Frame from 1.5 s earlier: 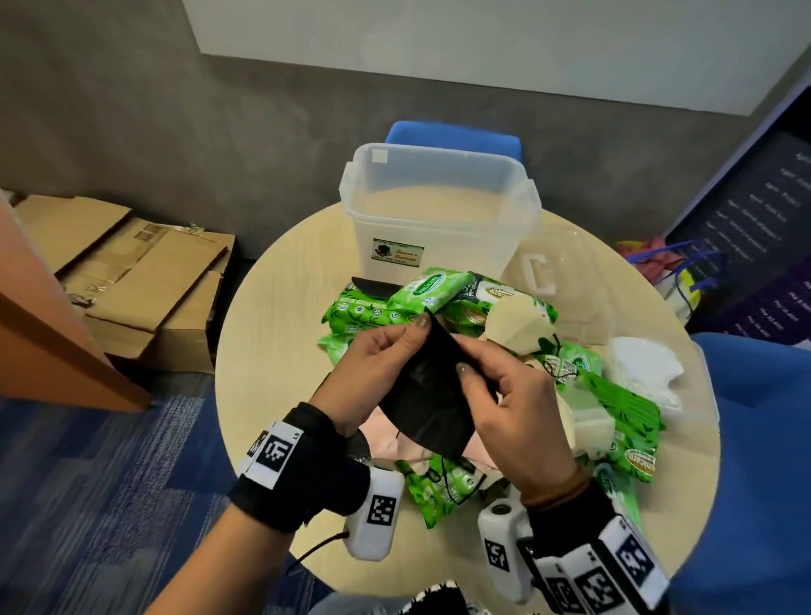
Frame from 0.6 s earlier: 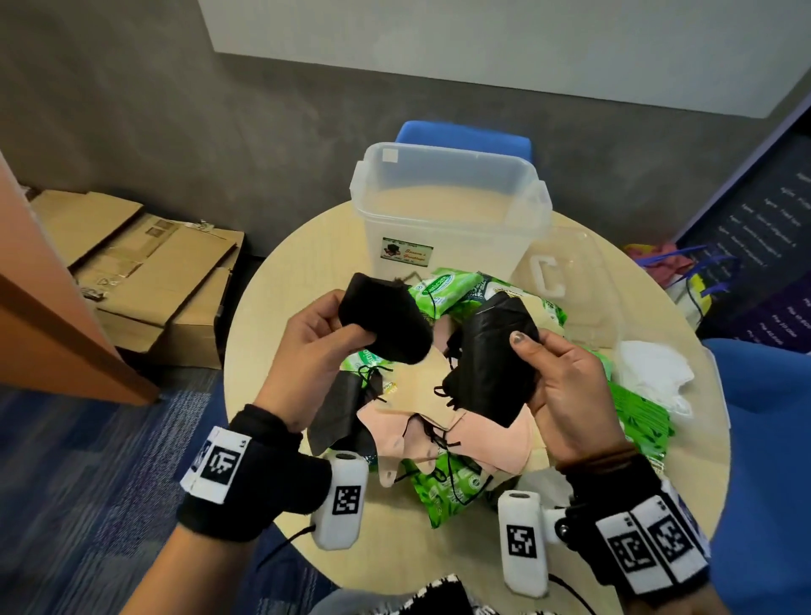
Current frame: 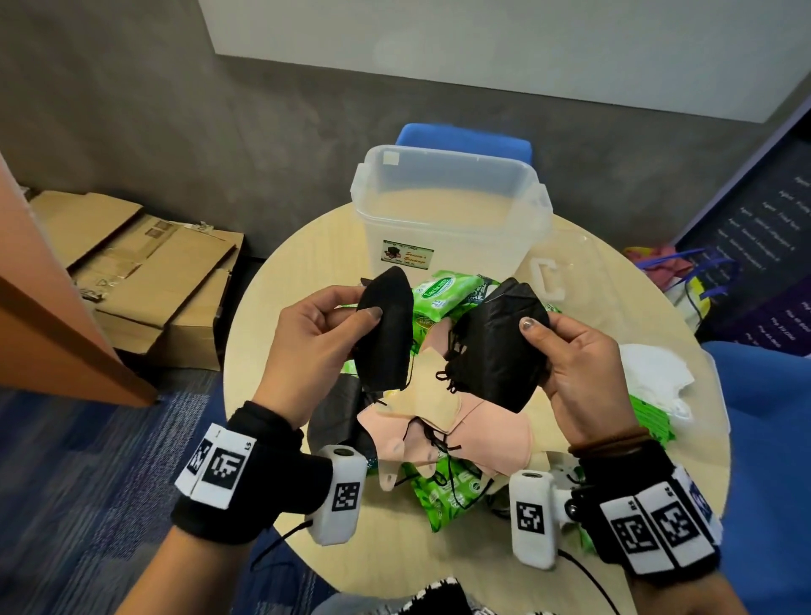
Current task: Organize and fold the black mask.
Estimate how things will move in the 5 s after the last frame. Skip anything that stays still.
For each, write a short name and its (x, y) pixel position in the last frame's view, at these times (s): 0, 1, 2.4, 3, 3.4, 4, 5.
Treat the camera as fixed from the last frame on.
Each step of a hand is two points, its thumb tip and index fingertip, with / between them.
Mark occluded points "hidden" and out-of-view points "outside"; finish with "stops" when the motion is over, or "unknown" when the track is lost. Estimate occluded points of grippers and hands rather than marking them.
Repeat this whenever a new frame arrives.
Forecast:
stack of black masks: (499, 345) (472, 403) (433, 417) (432, 398) (440, 386) (444, 396) (483, 391)
black mask: (340, 416) (340, 416) (340, 416) (340, 416) (340, 416) (340, 416) (318, 376)
left hand: (375, 310)/(380, 296) (459, 360)/(461, 362) (446, 383)/(446, 367) (417, 313)/(433, 314) (413, 314)/(435, 320) (436, 350)/(435, 323) (310, 369)/(301, 361)
right hand: (522, 322)/(511, 314) (481, 381)/(473, 338) (455, 353)/(432, 360) (441, 371)/(431, 364) (460, 344)/(455, 342) (475, 386)/(459, 348) (504, 385)/(493, 363)

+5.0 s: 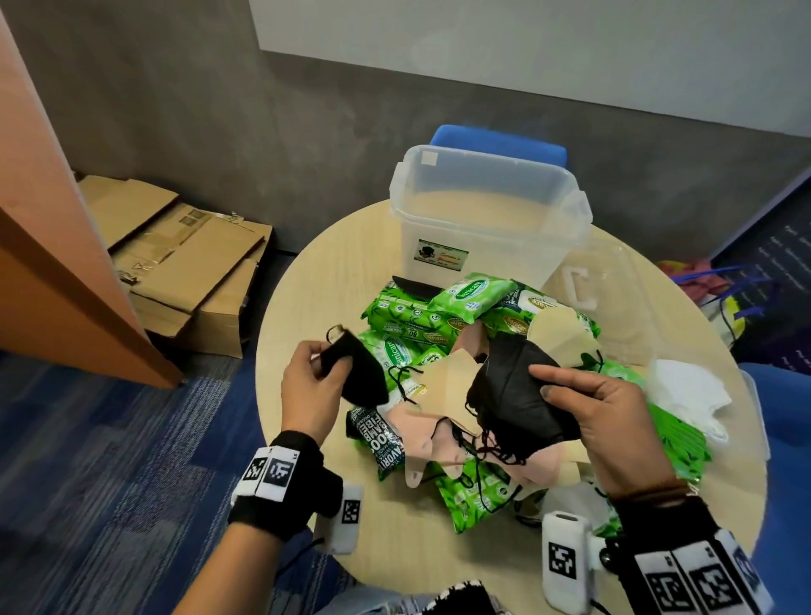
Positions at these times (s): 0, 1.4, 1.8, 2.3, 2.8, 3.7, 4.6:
stack of black masks: (520, 396) (488, 397) (486, 385) (519, 374) (547, 354) (562, 370) (522, 426)
black mask: (416, 287) (416, 287) (416, 287) (427, 290) (417, 262) (468, 380) hidden
left hand: (345, 362)/(338, 353) (472, 363)/(471, 343) (469, 323)/(472, 319) (429, 292)/(421, 283) (414, 240)/(412, 263) (463, 344)/(477, 361) (518, 390)/(510, 379)
right hand: (542, 391)/(531, 368) (498, 375)/(497, 340) (509, 377)/(508, 346) (535, 388)/(526, 369) (563, 356)/(565, 328) (584, 350)/(564, 342) (534, 419)/(529, 381)

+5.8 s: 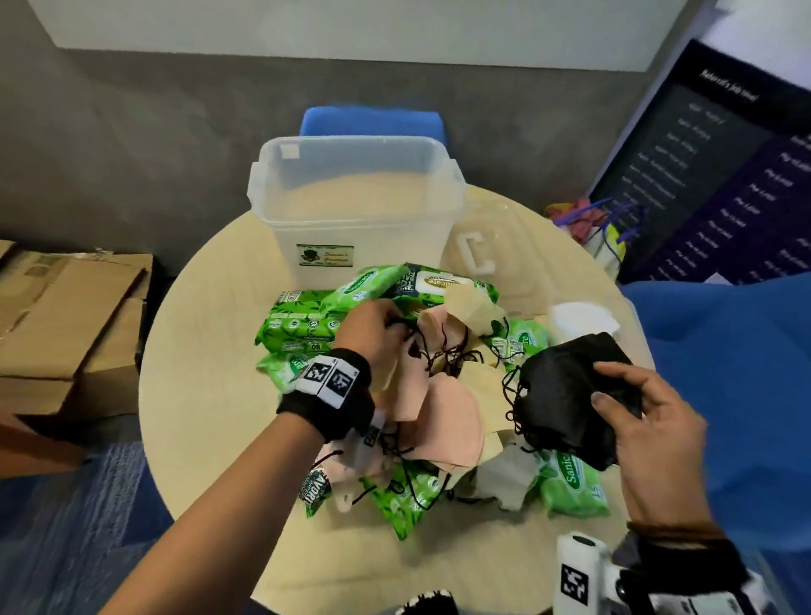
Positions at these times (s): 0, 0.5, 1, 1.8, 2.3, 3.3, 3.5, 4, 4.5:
stack of black masks: (573, 398) (501, 374) (480, 374) (440, 398) (413, 412) (600, 424) (614, 433) (618, 435) (599, 435)
black mask: hidden (387, 272) (381, 301) (421, 350) hidden hidden hidden hidden hidden
pink mask: hidden hidden hidden hidden hidden (383, 341) (389, 343) (390, 293) (385, 317)
pink mask: (446, 421) (446, 421) (446, 421) (446, 421) (446, 421) (446, 421) (446, 421) (425, 342) (430, 353)
left hand: (400, 324)/(401, 322) (374, 304)/(358, 263) (375, 336)/(352, 283) (428, 339)/(406, 320) (406, 347)/(397, 351) (441, 397)/(426, 366) (406, 397)/(404, 377) (370, 299)/(367, 302) (431, 424)/(449, 403)
right hand: (592, 393)/(597, 367) (523, 370)/(518, 339) (497, 368)/(491, 336) (483, 326)/(424, 338) (426, 397)/(419, 326) (623, 433)/(628, 382) (639, 443)/(653, 397) (638, 445)/(652, 404) (622, 443)/(633, 400)

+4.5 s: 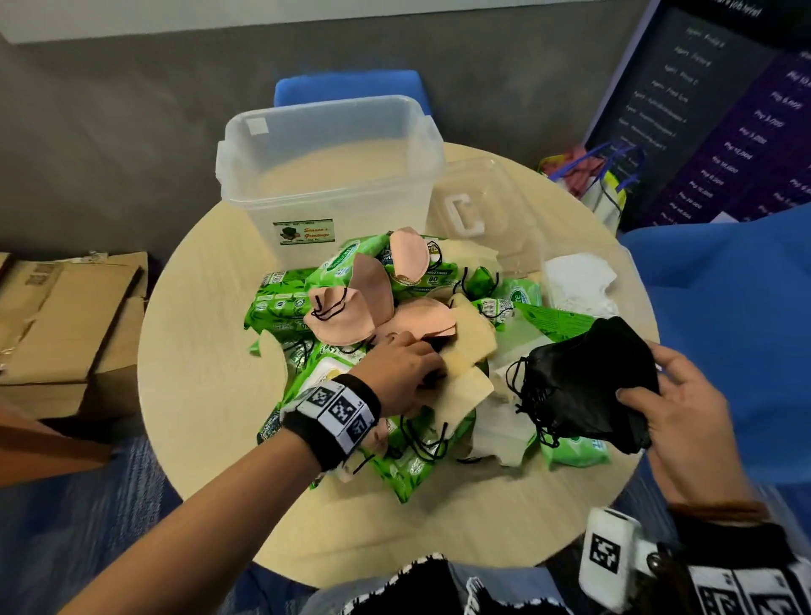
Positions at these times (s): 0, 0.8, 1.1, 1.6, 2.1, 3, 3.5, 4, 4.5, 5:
stack of black masks: (589, 384) (494, 348) (491, 333) (460, 320) (444, 338) (479, 284) (548, 334) (537, 354) (599, 291) (572, 292)
black mask: (433, 361) (357, 332) (349, 317) (356, 367) (362, 363) hidden hidden hidden hidden hidden
left hand: (424, 390)/(442, 368) (378, 293)/(371, 300) (352, 306)/(357, 283) (392, 324)/(408, 286) (365, 326)/(365, 265) (452, 259)/(425, 219) (541, 345)/(514, 338) (546, 348)/(524, 336) (602, 258)/(590, 237) (571, 259)/(557, 246)
right hand: (614, 390)/(621, 346) (514, 354)/(492, 312) (507, 340)/(486, 299) (459, 309)/(437, 289) (426, 305)/(412, 312) (475, 272)/(462, 248) (569, 329)/(569, 273) (559, 374)/(567, 320) (648, 276)/(676, 252) (615, 270)/(597, 264)

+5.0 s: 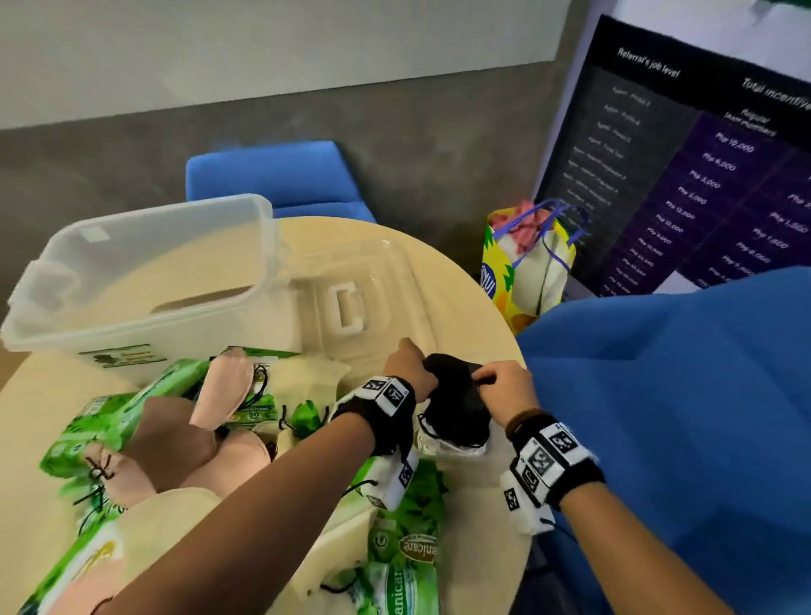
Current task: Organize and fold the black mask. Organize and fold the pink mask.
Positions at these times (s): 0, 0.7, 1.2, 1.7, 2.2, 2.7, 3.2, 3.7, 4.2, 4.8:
pink mask: (167, 437) (167, 437) (161, 435) (155, 432) (156, 485) (0, 518) outside outside outside (43, 532)
pink mask: (232, 463) (232, 463) (232, 463) (232, 463) (240, 465) (264, 471) (133, 497) (157, 484) hidden hidden
left hand: (430, 378)/(420, 359) (459, 396)/(451, 402) (176, 409)/(184, 393) (133, 412)/(133, 409) (138, 474)/(125, 453) outside outside outside outside (3, 523)/(43, 503)
right hand: (486, 387)/(471, 376) (461, 403)/(455, 399) (433, 408)/(417, 404) (154, 451)/(140, 421) (198, 495)/(137, 489) (194, 524)/(143, 515) outside (14, 526)/(17, 531) (60, 567)/(5, 544) (211, 404)/(250, 410)

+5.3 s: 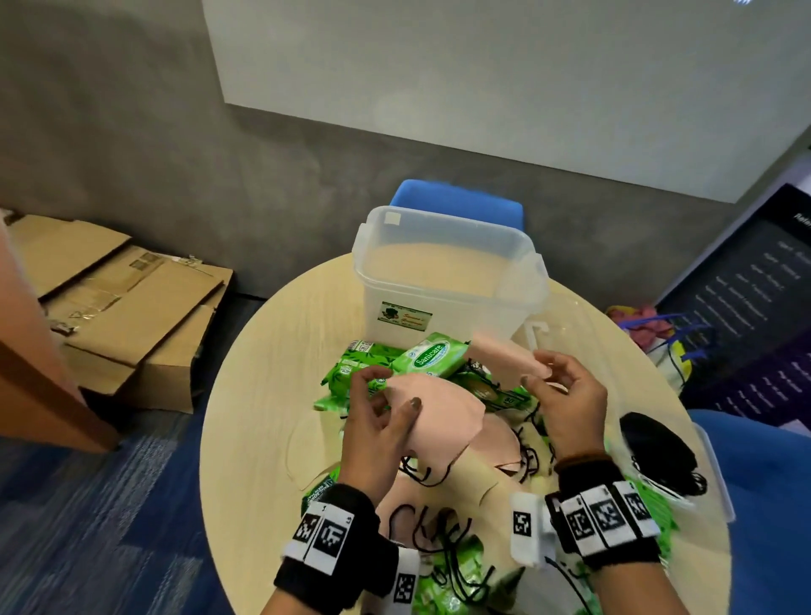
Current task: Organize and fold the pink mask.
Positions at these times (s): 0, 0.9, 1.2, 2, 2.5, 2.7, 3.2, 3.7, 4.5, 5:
pink mask: (436, 416) (452, 411) (460, 415) (383, 447) (370, 446) (384, 436) (436, 417) (426, 419) (405, 477) (367, 451)
pink mask: (507, 360) (565, 431) hidden hidden hidden hidden hidden hidden hidden hidden
pink mask: hidden hidden hidden (442, 415) (461, 403) (472, 388) (509, 455) (519, 418) hidden hidden
left hand: (416, 400)/(396, 378) (412, 378)/(446, 378) (435, 398)/(455, 390) (361, 437)/(360, 420) (343, 440)/(362, 420) (360, 427)/(379, 414) (435, 400)/(453, 408) (433, 414)/(428, 395) (397, 456)/(391, 414) (350, 454)/(369, 456)
right hand: (524, 382)/(530, 356) (598, 429)/(601, 404) (485, 428)/(483, 408) (497, 413)/(495, 397) (460, 398)/(461, 408) (494, 396)/(497, 388) (521, 446)/(496, 421) (538, 423)/(534, 398) (443, 467)/(438, 408) (497, 440)/(501, 435)

